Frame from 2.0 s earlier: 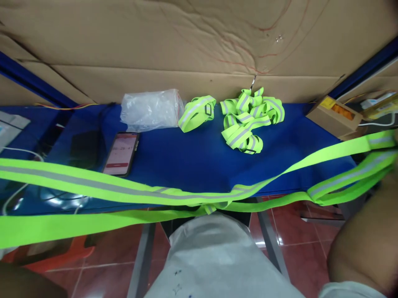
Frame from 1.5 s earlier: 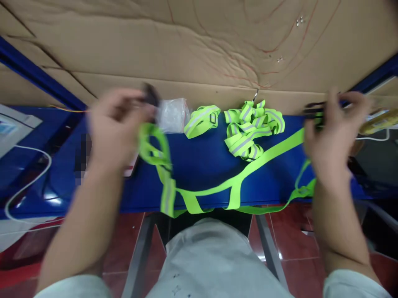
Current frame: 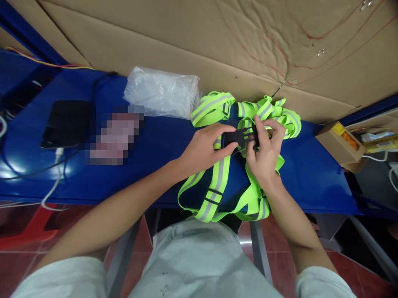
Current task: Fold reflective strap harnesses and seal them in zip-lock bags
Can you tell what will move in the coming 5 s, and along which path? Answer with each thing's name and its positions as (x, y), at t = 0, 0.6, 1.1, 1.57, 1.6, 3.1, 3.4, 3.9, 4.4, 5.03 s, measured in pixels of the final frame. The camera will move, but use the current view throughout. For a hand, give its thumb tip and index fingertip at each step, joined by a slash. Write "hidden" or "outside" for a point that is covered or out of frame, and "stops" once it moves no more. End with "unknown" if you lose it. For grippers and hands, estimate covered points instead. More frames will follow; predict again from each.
neon green reflective strap harness with black buckle: (227, 178) (225, 179) (226, 173) (228, 170) (227, 170) (223, 166) (206, 140) (208, 153) (217, 160) (222, 170)
left hand: (234, 144)/(236, 132) (231, 143)/(235, 131) (237, 147)/(241, 128) (243, 144)/(233, 114) (244, 147)/(232, 114) (246, 151)/(242, 146) (215, 106)/(214, 103) (224, 117)/(226, 114) (239, 137)/(242, 134) (244, 157)/(247, 148)
right hand: (254, 140)/(255, 112) (232, 150)/(236, 122) (237, 164)/(240, 126) (244, 146)/(239, 149) (246, 143)/(240, 147) (256, 126)/(237, 134) (205, 178)/(204, 154) (221, 173)/(219, 144) (227, 167)/(217, 164) (245, 119)/(232, 126)

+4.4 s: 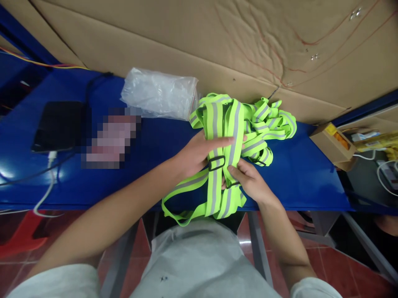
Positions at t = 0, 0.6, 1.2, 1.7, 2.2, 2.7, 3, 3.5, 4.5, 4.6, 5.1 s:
neon green reflective strap harness with black buckle: (218, 161) (223, 171) (228, 173) (226, 172) (224, 169) (220, 174) (222, 174) (222, 168) stops
left hand: (241, 138)/(243, 135) (245, 158)/(247, 149) (244, 151)/(243, 147) (238, 140)/(239, 138) (239, 132)/(238, 129) (241, 145)/(241, 138) (244, 152)/(248, 146) (237, 145)/(248, 150) (239, 144)/(250, 154) (238, 148)/(251, 158) (242, 150)/(244, 144)
right hand: (228, 168)/(218, 165) (245, 120)/(232, 127) (253, 121)/(240, 126) (240, 137)/(232, 142) (244, 129)/(240, 141) (259, 126)/(239, 150) (243, 138)/(244, 142) (245, 140)/(242, 129) (248, 143)/(235, 131) (249, 144)/(233, 132) (244, 142)/(235, 126)

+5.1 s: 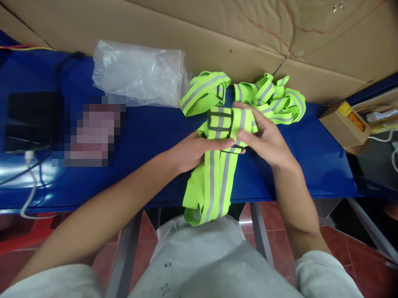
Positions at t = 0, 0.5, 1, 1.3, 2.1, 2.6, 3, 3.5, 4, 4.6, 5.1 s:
neon green reflective strap harness with black buckle: (219, 161) (218, 163) (221, 161) (224, 163) (226, 161) (222, 146) (229, 148) (227, 137) (221, 125) (238, 117) (214, 119)
left hand: (239, 140)/(243, 132) (234, 130)/(245, 145) (243, 158)/(247, 144) (238, 141)/(241, 136) (237, 137)/(252, 133) (234, 134)/(228, 107) (238, 142)/(242, 137) (240, 142)/(241, 142) (234, 135)/(233, 128) (233, 131)/(237, 118) (209, 104)/(217, 107)
right hand: (241, 131)/(231, 111) (237, 133)/(224, 121) (252, 140)/(244, 98) (235, 133)/(243, 107) (235, 146)/(231, 131) (244, 139)/(234, 104) (238, 130)/(243, 106) (240, 127)/(243, 118) (253, 119)/(255, 97) (242, 119)/(249, 100) (212, 153)/(194, 129)

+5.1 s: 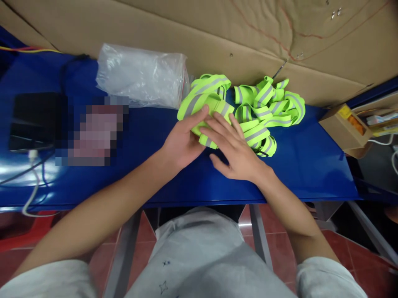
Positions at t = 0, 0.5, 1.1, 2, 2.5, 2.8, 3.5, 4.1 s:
neon green reflective strap harness with black buckle: (215, 120) (255, 101) (225, 112) (219, 140) (224, 143) (222, 147) (224, 147) (249, 128)
clear zip-lock bag: hidden hidden hidden (144, 103) (144, 103) (144, 103) (170, 113) (185, 105)
left hand: (210, 105)/(217, 109) (229, 134)/(220, 134) (236, 130)/(210, 88) (229, 129)/(225, 109) (119, 133)/(99, 110) (116, 130)/(107, 117) (186, 123)/(175, 93) (203, 112)/(191, 82)
right hand: (212, 154)/(195, 130) (286, 106)/(282, 86) (233, 145)/(220, 113) unknown

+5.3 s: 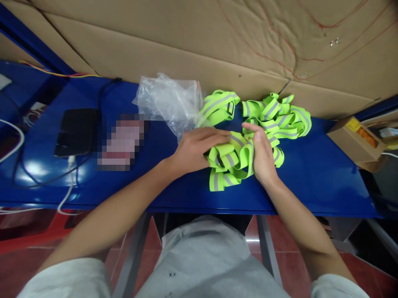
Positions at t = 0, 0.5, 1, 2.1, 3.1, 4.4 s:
neon green reflective strap harness with black buckle: (231, 159) (224, 147) (228, 145) (234, 156) (227, 168) (219, 189)
left hand: (228, 153)/(229, 144) (225, 132)/(216, 125) (224, 130)/(226, 122) (233, 149)/(226, 116) (231, 139)/(223, 147) (218, 151)/(216, 146)
right hand: (252, 132)/(242, 131) (235, 154)/(245, 130) (229, 162)/(223, 149) (242, 144)/(245, 130) (238, 158)/(242, 123) (229, 155)/(223, 138)

